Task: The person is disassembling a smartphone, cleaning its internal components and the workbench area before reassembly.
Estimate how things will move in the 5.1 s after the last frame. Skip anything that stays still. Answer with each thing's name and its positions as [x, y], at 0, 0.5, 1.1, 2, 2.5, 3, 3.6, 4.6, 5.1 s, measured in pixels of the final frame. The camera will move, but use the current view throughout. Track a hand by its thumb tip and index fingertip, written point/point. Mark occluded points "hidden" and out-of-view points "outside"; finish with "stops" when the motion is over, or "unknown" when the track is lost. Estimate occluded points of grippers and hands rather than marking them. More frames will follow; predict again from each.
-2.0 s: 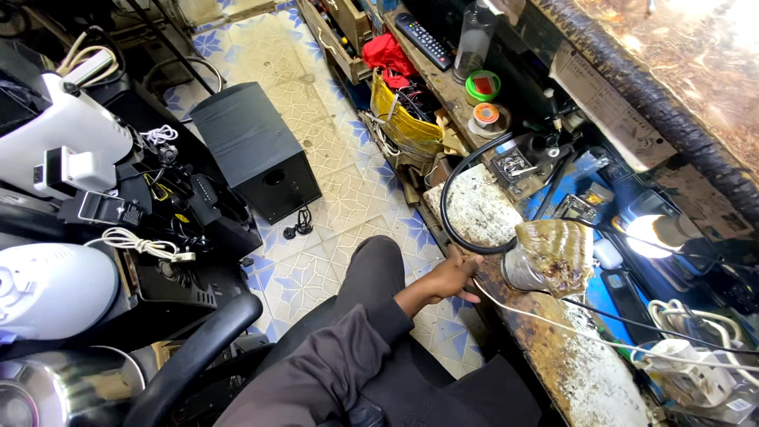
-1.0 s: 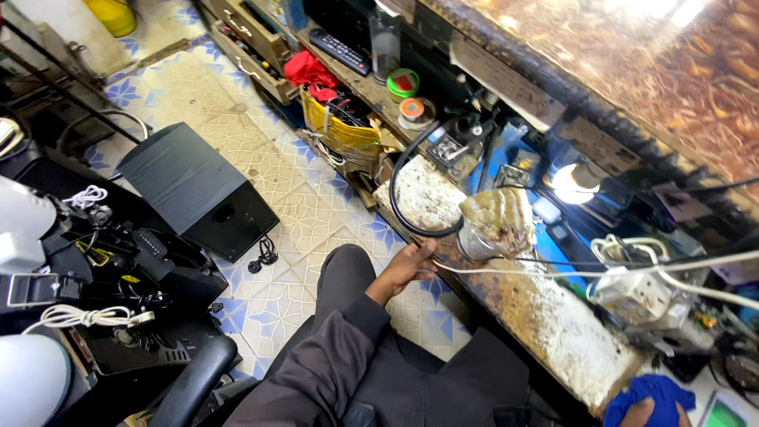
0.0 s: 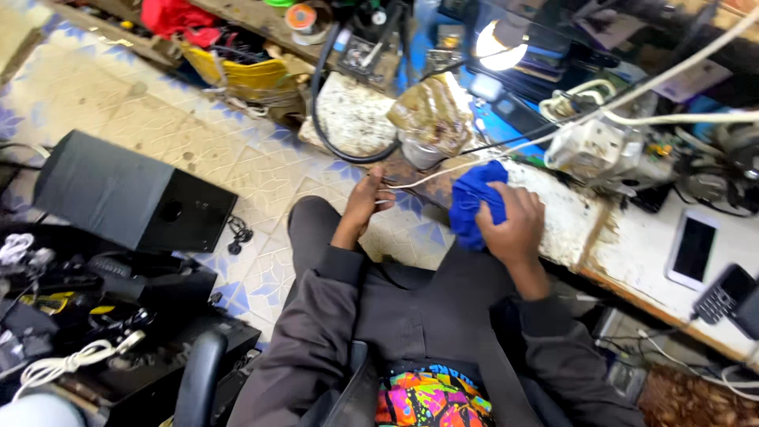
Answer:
blue cloth: [477, 202] [471, 213] [471, 213] [433, 248] [363, 243] stops
thin white charging cable: [463, 166] [459, 218] stops
thin black cable: [528, 135] [528, 135] [528, 135] [528, 135] [528, 135] [528, 135] [528, 135] [491, 159] [475, 134]
left hand: [377, 168]/[388, 178] [375, 187]/[378, 193] [434, 123]/[388, 96] [410, 254]/[423, 233] [364, 221]/[377, 228] [358, 220]/[368, 236] [360, 219]/[371, 234] stops
right hand: [480, 211]/[488, 190] [481, 217]/[485, 204] [481, 216]/[486, 203] [448, 235]/[445, 221] [399, 219]/[400, 189] [421, 166]/[484, 122] [447, 181]/[484, 158] [452, 166]/[457, 162] [429, 136]/[420, 131]

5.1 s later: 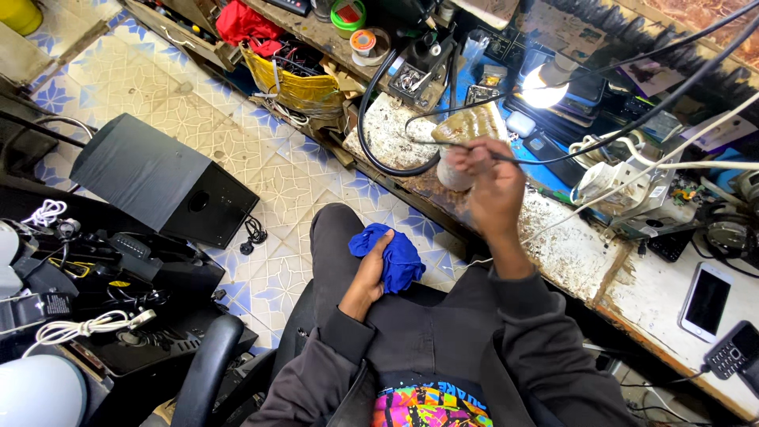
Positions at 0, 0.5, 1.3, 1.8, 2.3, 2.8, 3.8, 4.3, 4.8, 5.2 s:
blue cloth: [391, 256] [389, 257] [390, 256] [387, 256] [389, 255] [394, 260] [400, 259] [400, 253] [419, 254] [429, 262]
white plastic container wrapped in brown tape: [470, 140] [470, 140] [467, 145] [472, 151] [546, 232] [724, 368] [696, 288] stops
thin black cable: [522, 161] [586, 234] [568, 240] [560, 242] stops
left hand: [395, 234]/[403, 248] [393, 239]/[402, 243] [395, 238]/[403, 245] [391, 237]/[401, 244] [394, 238]/[404, 244] [400, 247]/[405, 250] [402, 244]/[409, 248] [411, 235]/[408, 246] [427, 263]/[437, 260] [429, 274]/[430, 275]
right hand: [480, 157]/[471, 153] [615, 226]/[616, 214] [448, 193]/[485, 171] [448, 177]/[477, 165] [519, 268]/[532, 244] [676, 387]/[702, 386] [658, 286]/[696, 299] [592, 317]/[585, 315] [431, 292]/[445, 249] [433, 272]/[433, 259]

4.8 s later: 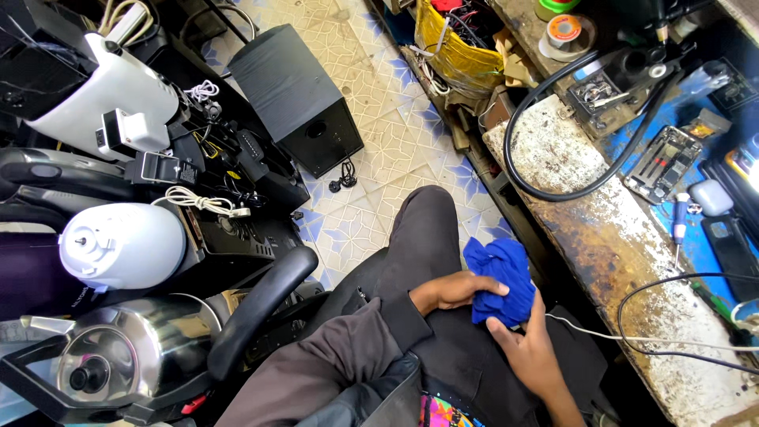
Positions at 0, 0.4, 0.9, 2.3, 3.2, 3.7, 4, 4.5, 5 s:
blue cloth: [500, 280] [507, 293] [535, 304] [550, 154] [577, 224] [580, 231] [586, 234] [587, 245] [585, 230]
opened smartphone chassis: [662, 164] [662, 164] [662, 164] [662, 164] [662, 164] [662, 164] [664, 165] [659, 166] [587, 158]
thick black looped hose: [525, 187] [525, 187] [525, 187] [525, 144] [487, 149] stops
left hand: [505, 293]/[516, 294] [501, 304]/[500, 305] [495, 274]/[501, 254] [555, 156]/[553, 156] [516, 169]/[516, 155] [658, 197]/[664, 198] [630, 192]/[633, 198] [642, 209]/[650, 146] [591, 193]/[581, 174]
right hand: [497, 325]/[531, 289] [508, 307]/[513, 291] [537, 322]/[559, 298] [508, 161]/[512, 143] [535, 249]/[560, 222] [540, 243]/[561, 224] [540, 242]/[562, 223] [547, 245]/[563, 234] [539, 236]/[564, 223]

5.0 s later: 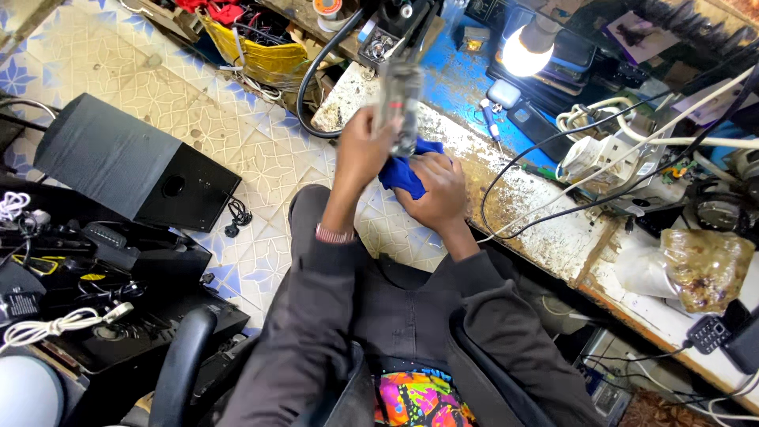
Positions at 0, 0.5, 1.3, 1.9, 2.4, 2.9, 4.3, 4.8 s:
blue cloth: [406, 170] [411, 149] [409, 149] [409, 149] [409, 149] [409, 149] [438, 104] [422, 141]
opened smartphone chassis: [398, 107] [375, 244] [377, 236] [371, 234] [382, 236] stops
left hand: [404, 136]/[395, 123] [380, 250]/[380, 237] [381, 248]/[367, 249] [375, 243]/[361, 245] [380, 245]/[383, 237] [380, 245]/[382, 237] [375, 250]/[377, 244] [376, 249]/[379, 242]
right hand: [391, 191]/[404, 169] [397, 169]/[417, 141] [490, 96]/[484, 104] [375, 32]/[374, 28] [485, 91]/[494, 78] [453, 94]/[454, 81] [428, 105]/[456, 83] [404, 150]/[443, 124]

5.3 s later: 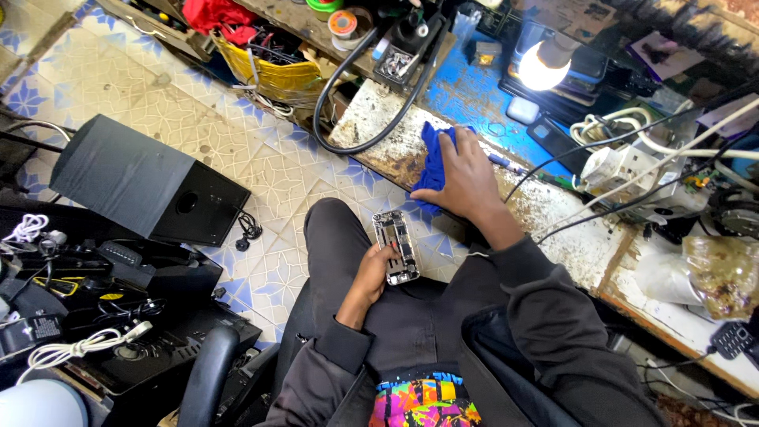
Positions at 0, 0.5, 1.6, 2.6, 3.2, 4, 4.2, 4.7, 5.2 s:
blue cloth: [439, 163] [431, 188] [454, 95] [469, 106] [481, 108] [477, 102] stops
right hand: [412, 206]/[441, 140] [422, 214]/[423, 181] [431, 103]/[456, 68] [449, 124]/[447, 92] [436, 94]/[444, 91] [433, 94]/[430, 80] [439, 95]/[439, 85] [432, 93]/[429, 86] [433, 96]/[428, 90]

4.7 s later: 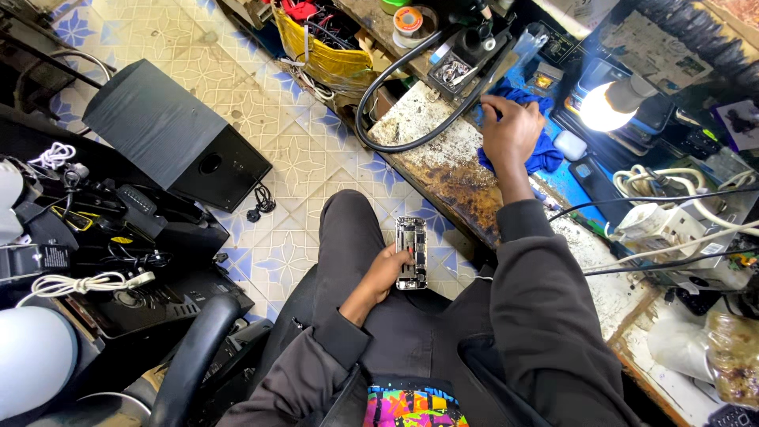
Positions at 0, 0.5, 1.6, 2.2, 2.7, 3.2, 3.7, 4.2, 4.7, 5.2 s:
blue cloth: [528, 128] [528, 128] [505, 149] [497, 148] [491, 160] stops
small blue screwdriver: hidden hidden [529, 216] [529, 216] [519, 222] [519, 109] hidden hidden hidden hidden
left hand: [410, 265]/[414, 255] [412, 263]/[414, 256] [410, 261]/[416, 253] [414, 264]/[418, 256] [413, 268]/[417, 258] [413, 266]/[414, 249] [413, 262]/[400, 242] [401, 264]/[406, 255] [409, 267]/[413, 261] [403, 265]/[407, 257]
right hand: [482, 111]/[481, 105] [482, 116]/[479, 108] [464, 151]/[493, 122] [454, 183]/[483, 142] [503, 245]/[503, 224] [520, 129]/[522, 117] [504, 45]/outside [496, 85]/[495, 67] [476, 234]/[483, 206] [570, 228]/[574, 213]

